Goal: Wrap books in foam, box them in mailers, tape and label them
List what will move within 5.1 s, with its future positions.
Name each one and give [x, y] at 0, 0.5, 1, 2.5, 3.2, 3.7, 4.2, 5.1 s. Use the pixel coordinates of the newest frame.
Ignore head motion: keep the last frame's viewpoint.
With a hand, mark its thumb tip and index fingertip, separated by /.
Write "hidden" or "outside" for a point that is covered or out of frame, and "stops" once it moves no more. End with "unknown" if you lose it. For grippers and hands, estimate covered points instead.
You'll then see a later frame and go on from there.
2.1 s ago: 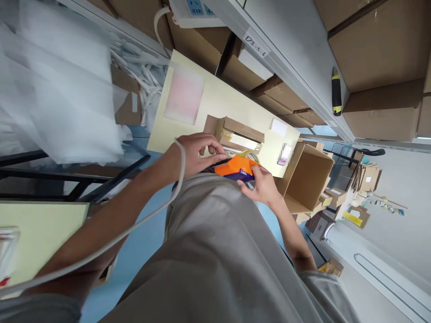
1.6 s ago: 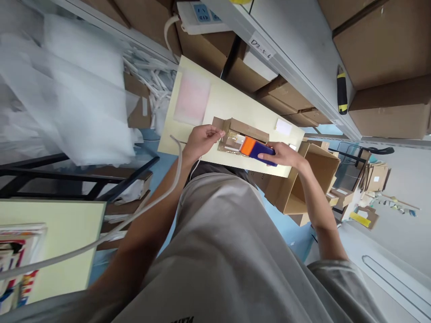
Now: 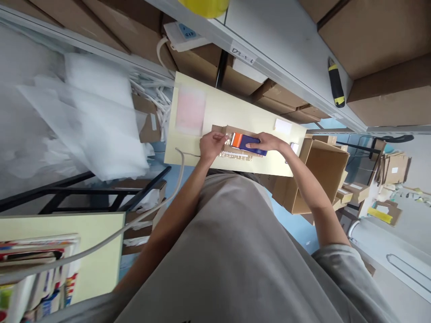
orange and blue tape dispenser: [249, 144] [275, 152] [286, 157] [280, 153] stops
small cardboard mailer box: [236, 144] [236, 144] [236, 144] [240, 152] [243, 152] [248, 135] [243, 144] [247, 145]
left hand: [228, 137]/[224, 138] [227, 141]/[224, 142] [229, 143]/[226, 144] [227, 145]/[222, 142] [232, 148]/[228, 147] [227, 147]/[224, 138] [222, 142]/[220, 132] [239, 149]/[235, 136]
right hand: [242, 149]/[251, 148] [269, 158]/[276, 159] [279, 162]/[285, 160] [257, 151]/[256, 154] [260, 154]/[258, 159] [262, 155]/[261, 155] [264, 153]/[260, 147] [274, 149]/[268, 145]

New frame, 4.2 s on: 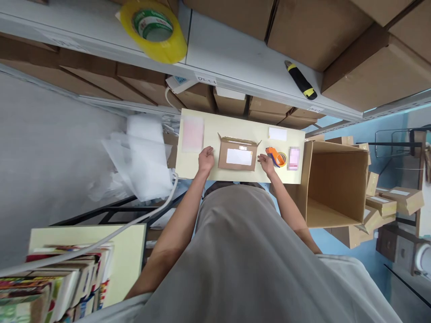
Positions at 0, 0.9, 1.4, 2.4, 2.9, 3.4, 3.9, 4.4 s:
small cardboard mailer box: [238, 154] [239, 154] [237, 155] [241, 151] [246, 149] stops
foam-wrapped pink book: [193, 134] [193, 134] [193, 134] [192, 129] [192, 133] [201, 129] [243, 147] [237, 157]
left hand: [217, 155]/[216, 146] [228, 157]/[224, 147] [222, 169]/[226, 163] [196, 138]/[184, 136] [186, 138]/[184, 137] [195, 138]/[194, 136] [241, 157]/[238, 156] [230, 158]/[242, 153]
right hand: [260, 159]/[256, 155] [262, 153]/[257, 150] [253, 148]/[250, 149] [250, 147]/[249, 148] [243, 153]/[241, 154] [209, 141]/[213, 131] [242, 154]/[241, 155] [247, 160]/[238, 155]

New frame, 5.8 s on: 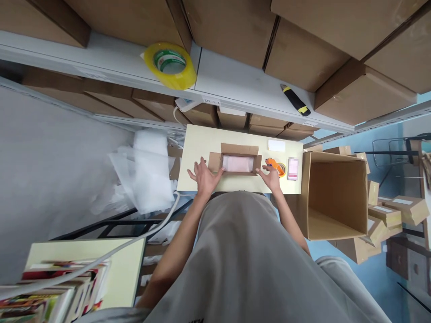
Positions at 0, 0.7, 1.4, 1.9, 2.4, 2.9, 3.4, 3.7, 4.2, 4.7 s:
orange and blue tape dispenser: [276, 167] [276, 167] [276, 167] [276, 167] [276, 166] [278, 167] [272, 189] [260, 203] [249, 216] [245, 202]
small cardboard mailer box: [238, 161] [238, 159] [238, 164] [243, 170] stops
left hand: [222, 167]/[203, 154] [226, 166]/[215, 145] [222, 162]/[224, 161] [228, 168]/[229, 168] [229, 171]/[230, 170] [260, 180]/[260, 180] [264, 200]/[263, 197] [252, 207]/[248, 195] [240, 213]/[242, 202] [238, 196]/[235, 193]
right hand: [256, 169]/[260, 167] [253, 166]/[257, 156] [256, 165]/[253, 164] [259, 170]/[257, 169] [271, 173]/[273, 168] [275, 173]/[271, 168] [266, 198]/[259, 191] [256, 210]/[254, 197] [251, 219]/[250, 206] [251, 209]/[258, 207]

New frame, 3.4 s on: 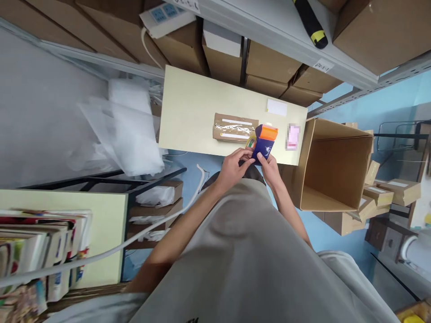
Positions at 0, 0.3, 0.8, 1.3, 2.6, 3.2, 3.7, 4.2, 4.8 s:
orange and blue tape dispenser: [263, 143] [249, 155] [236, 164] [234, 155] [243, 129] [247, 133] [277, 141] [274, 142] [268, 138]
left hand: [253, 158]/[253, 156] [238, 163]/[234, 150] [218, 160]/[224, 151] [219, 144]/[218, 146] [213, 128]/[208, 126] [217, 128]/[215, 130] stops
right hand: [256, 153]/[250, 149] [242, 165]/[242, 156] [236, 176]/[236, 164] [238, 167]/[247, 167] [236, 131]/[246, 134] [236, 137]/[247, 138] [268, 133]/[277, 136] [265, 142]/[276, 145] [261, 137]/[266, 137]

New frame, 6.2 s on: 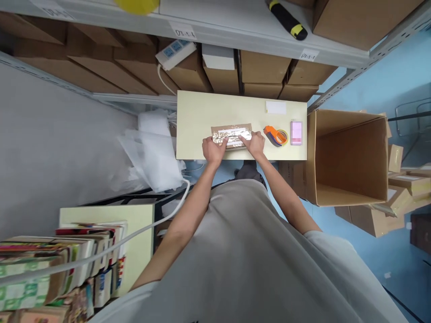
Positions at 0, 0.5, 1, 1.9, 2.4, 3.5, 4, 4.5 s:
orange and blue tape dispenser: [275, 136] [275, 136] [275, 136] [269, 132] [244, 134] [242, 155] [242, 159] [257, 163]
small cardboard mailer box: [232, 137] [234, 137] [232, 133] [220, 107] stops
left hand: [225, 139]/[216, 138] [223, 140]/[217, 137] [220, 148]/[216, 140] [244, 136]/[240, 132] [241, 146]/[237, 146] [232, 146]/[230, 148] [235, 147]/[232, 150] [231, 145]/[228, 148]
right hand: [241, 136]/[250, 134] [245, 135]/[250, 134] [250, 149]/[248, 144] [264, 138]/[265, 138] [237, 141]/[236, 144] [241, 166]/[244, 164] [242, 168]/[246, 165] [256, 169]/[264, 171]

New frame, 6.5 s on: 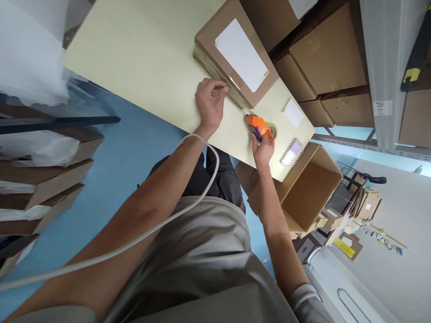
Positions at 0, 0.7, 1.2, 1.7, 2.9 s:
orange and blue tape dispenser: [261, 128] [259, 136] [238, 133] [266, 159] [235, 128]
small cardboard mailer box: [237, 56] [242, 54] [247, 73] [246, 77] [224, 94]
left hand: [229, 81]/[226, 88] [260, 82]/[240, 68] [247, 96]/[240, 68] [251, 100]/[239, 71] [223, 88]/[233, 72]
right hand: [254, 135]/[260, 133] [248, 137]/[252, 140] [227, 138]/[234, 138] [259, 163]/[263, 162] [240, 138]/[232, 132]

